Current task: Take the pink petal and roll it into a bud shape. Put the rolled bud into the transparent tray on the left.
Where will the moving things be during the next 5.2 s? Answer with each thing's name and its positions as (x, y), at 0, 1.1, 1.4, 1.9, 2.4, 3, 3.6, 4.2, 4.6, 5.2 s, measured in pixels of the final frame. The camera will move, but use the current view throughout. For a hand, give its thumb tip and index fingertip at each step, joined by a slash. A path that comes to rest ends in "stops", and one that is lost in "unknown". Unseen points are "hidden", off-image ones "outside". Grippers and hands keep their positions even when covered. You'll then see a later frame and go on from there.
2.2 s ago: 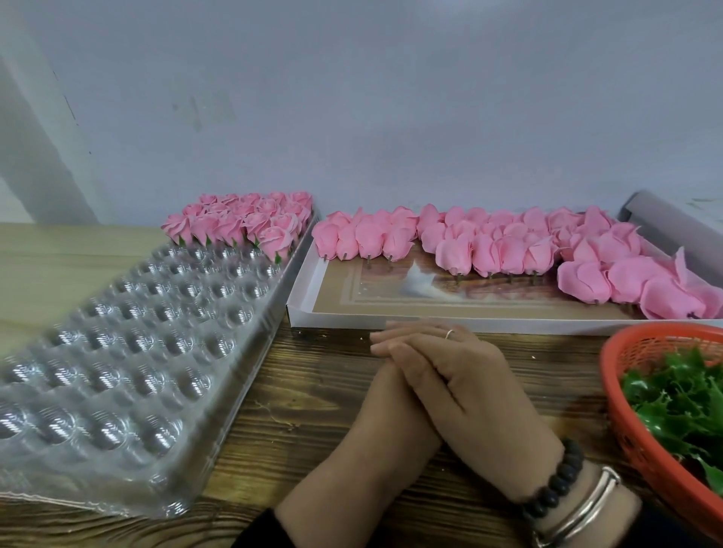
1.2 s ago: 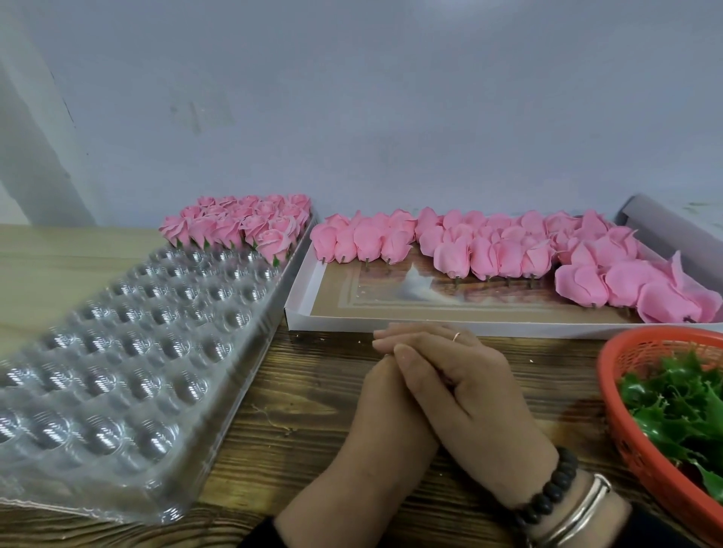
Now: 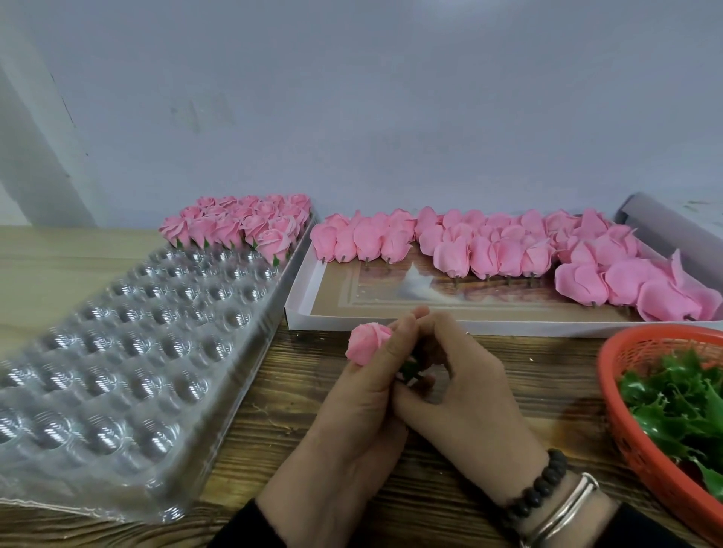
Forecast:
pink foam rose with green base: (373, 345) (383, 347) (399, 363) (405, 368) (419, 353) (427, 357) (423, 356) (225, 204) (233, 227) (249, 245)
left hand: (414, 324)/(437, 315) (419, 354)/(414, 367) (419, 369)/(422, 383) (427, 374)/(428, 357) (437, 371)/(410, 340) (438, 371)/(416, 366) (437, 365)/(421, 368) (236, 199)/(214, 169) (241, 228)/(230, 210) (245, 251)/(247, 238)
right hand: (381, 381)/(394, 351) (388, 371)/(394, 316) (370, 391)/(362, 327) (396, 377)/(387, 361) (422, 358)/(419, 344) (419, 362)/(415, 353) (424, 338)/(413, 320) (421, 343)/(411, 317) (415, 349)/(412, 311) (407, 355)/(408, 316)

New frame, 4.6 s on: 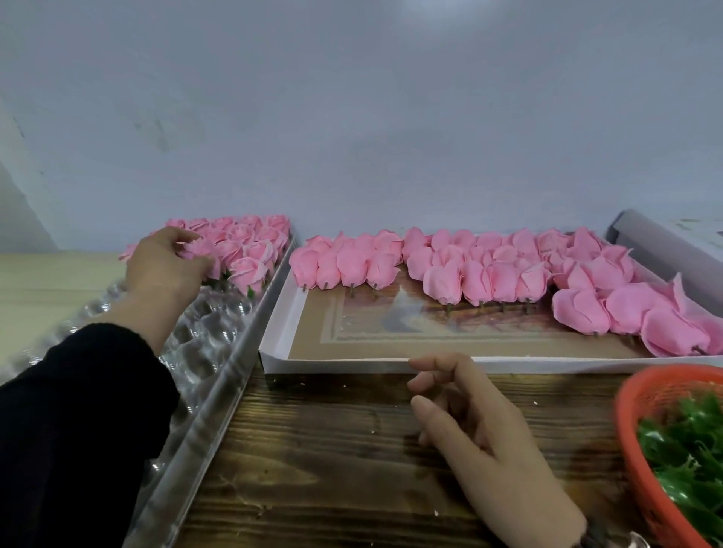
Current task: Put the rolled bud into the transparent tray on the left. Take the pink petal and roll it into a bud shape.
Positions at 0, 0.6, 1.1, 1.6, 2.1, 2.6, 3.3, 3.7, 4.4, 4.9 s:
pink foam rose with green base: (201, 256) (220, 275) (214, 276) stops
pink foam rose bud: (442, 284) (442, 284) (442, 284) (442, 284) (444, 281) (414, 373) (428, 426) (416, 423) (412, 431) (398, 415)
left hand: (211, 256)/(198, 236) (216, 281)/(218, 266) (216, 271)/(205, 234) (438, 279)/(424, 274) (441, 272)/(427, 267) (416, 373)/(399, 376) (505, 430)/(507, 406) (482, 405)/(481, 394) (485, 414)/(495, 403) (471, 405)/(464, 410)
right hand: (409, 409)/(404, 363) (400, 410)/(400, 368) (402, 413)/(402, 368) (420, 397)/(412, 367) (438, 390)/(432, 362) (403, 414)/(412, 374) (418, 462)/(420, 449) (409, 468)/(433, 417) (419, 485)/(415, 466) (419, 453)/(414, 464)

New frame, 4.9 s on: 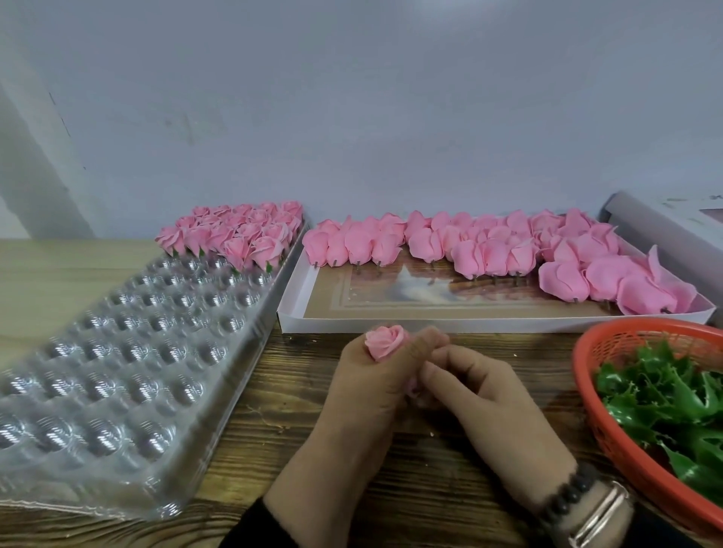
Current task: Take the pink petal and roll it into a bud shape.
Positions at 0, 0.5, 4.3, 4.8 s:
pink foam rose bud: (389, 347) (410, 371) hidden (433, 334)
green plastic calyx: hidden hidden (441, 309) (375, 339)
left hand: (446, 336)/(445, 349) (439, 395)/(423, 297) (476, 307)/(487, 293) (358, 330)/(385, 319)
right hand: (405, 376)/(402, 386) (396, 387)/(387, 328) (417, 364)/(432, 363) (438, 336)/(454, 330)

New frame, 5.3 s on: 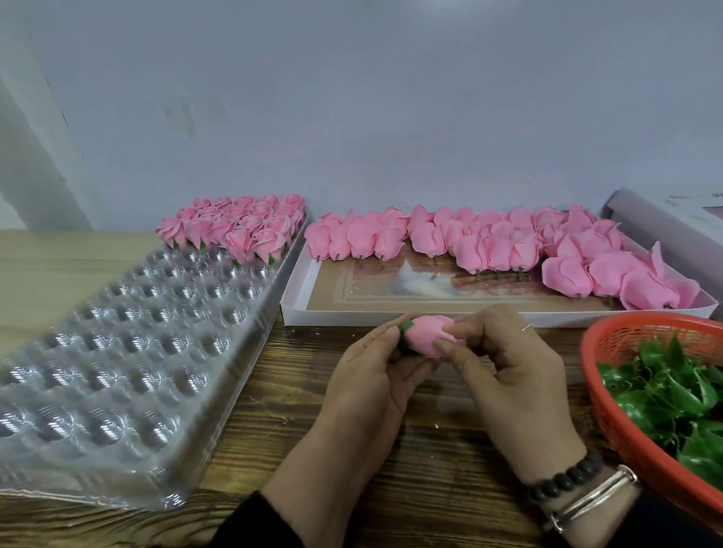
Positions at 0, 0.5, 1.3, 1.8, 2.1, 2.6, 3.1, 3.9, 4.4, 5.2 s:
pink foam rose bud: (432, 336) (426, 339) (355, 334) (383, 339) (380, 341) (380, 337) (415, 351) (419, 362) (420, 378) (437, 366)
green plastic calyx: (407, 338) (402, 339) (385, 354) (417, 361) (410, 368) (405, 372) (402, 375) (399, 379) hidden hidden
left hand: (398, 328)/(428, 316) (429, 365)/(426, 318) (396, 308)/(412, 310) (423, 317)/(442, 330) (412, 313)/(437, 324) (440, 316)/(449, 337) (443, 361)/(433, 314) (441, 380)/(430, 365) (451, 410)/(453, 393) (461, 368)/(474, 375)
right hand: (435, 345)/(445, 343) (431, 345)/(435, 340) (397, 370)/(419, 324) (385, 376)/(408, 357) (384, 389)/(402, 354) (404, 366)/(400, 367) (401, 366)/(391, 319) (404, 364)/(403, 360) (402, 384)/(394, 368) (390, 369)/(376, 345)

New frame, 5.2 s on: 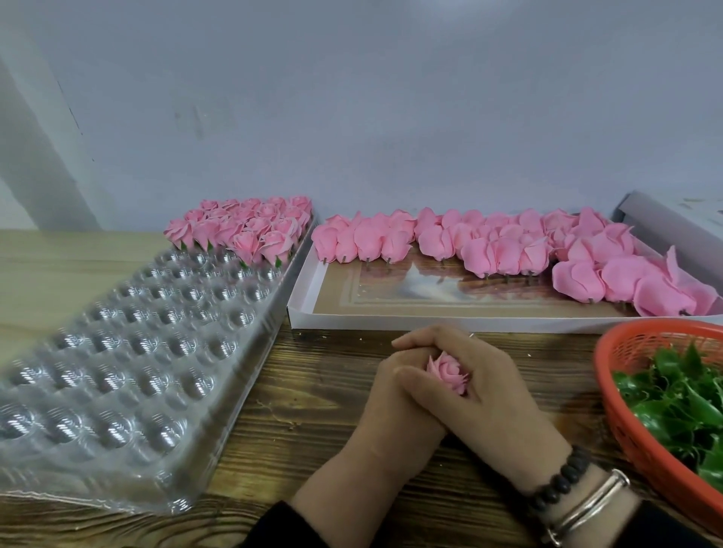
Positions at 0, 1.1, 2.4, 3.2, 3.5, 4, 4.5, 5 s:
pink foam rose bud: (447, 373) hidden (430, 356) (435, 361) (358, 326) (397, 333) (407, 342) (195, 209)
green plastic calyx: hidden hidden hidden hidden hidden hidden (440, 368) (213, 231)
left hand: (471, 374)/(484, 383) (430, 405)/(433, 365) (470, 370)/(478, 377) (477, 363)/(484, 378) (428, 309)/(413, 285) (468, 328)/(454, 309) (443, 365)/(432, 338) (224, 217)/(211, 203)
right hand: (400, 376)/(385, 351) (394, 372)/(361, 374) (402, 413)/(408, 305) (410, 379)/(391, 311) (407, 373)/(415, 331) (404, 380)/(419, 348) (414, 387)/(426, 349) (419, 373)/(417, 334)

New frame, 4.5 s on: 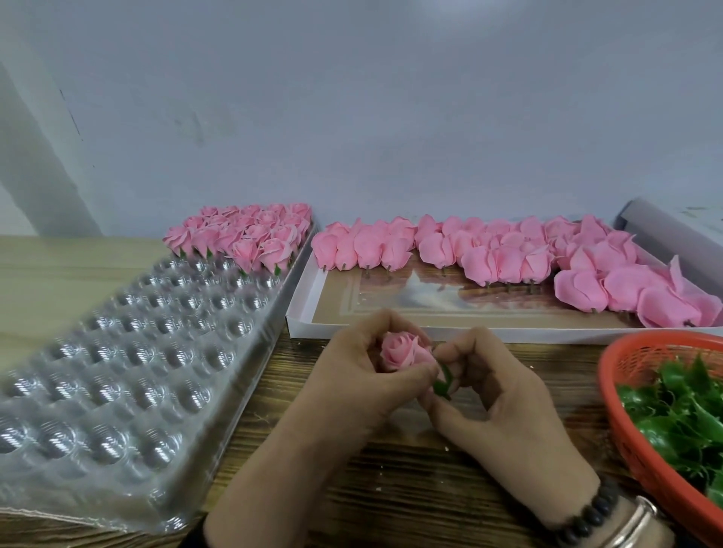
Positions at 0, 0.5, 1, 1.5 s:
pink foam rose bud: (407, 355) (194, 218) (220, 250) (217, 247)
green plastic calyx: (441, 382) (212, 240) hidden hidden
left hand: (444, 379)/(432, 351) (223, 226)/(210, 211) (222, 250)/(222, 247) (221, 271)/(216, 231)
right hand: (414, 401)/(426, 363) (419, 387)/(417, 347) (416, 395)/(415, 338) (421, 393)/(416, 341)

